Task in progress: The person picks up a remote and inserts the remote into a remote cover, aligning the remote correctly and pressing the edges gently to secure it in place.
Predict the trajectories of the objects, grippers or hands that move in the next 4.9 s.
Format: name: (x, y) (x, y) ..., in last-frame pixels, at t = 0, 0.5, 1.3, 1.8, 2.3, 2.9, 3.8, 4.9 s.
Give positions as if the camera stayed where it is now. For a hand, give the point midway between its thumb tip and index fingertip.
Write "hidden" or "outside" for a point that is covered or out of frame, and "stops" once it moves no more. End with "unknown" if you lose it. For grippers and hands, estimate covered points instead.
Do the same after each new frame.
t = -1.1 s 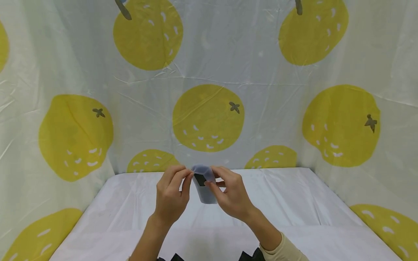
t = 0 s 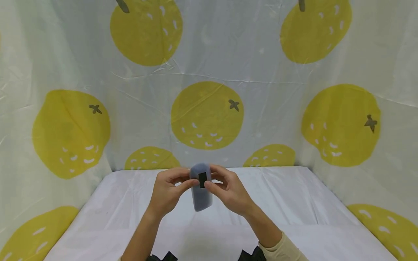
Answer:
black remote control: (202, 187) (206, 185) (206, 174) (207, 170) (207, 159) (208, 162) (203, 166) (207, 183)
translucent remote cover: (202, 187) (206, 185) (206, 174) (207, 170) (207, 159) (208, 162) (203, 166) (207, 183)
right hand: (207, 176) (211, 181) (213, 181) (213, 180) (212, 171) (213, 173) (211, 173) (214, 188)

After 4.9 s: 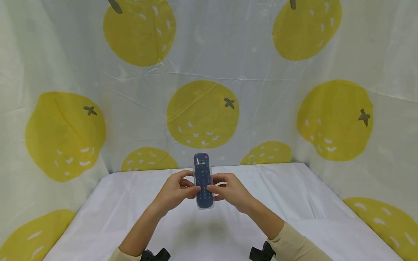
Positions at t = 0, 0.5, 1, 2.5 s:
black remote control: (203, 181) (207, 198) (208, 208) (208, 220)
translucent remote cover: (203, 181) (207, 198) (208, 208) (208, 220)
left hand: (204, 183) (208, 198) (208, 208) unknown
right hand: (210, 185) (214, 202) (215, 211) (218, 223)

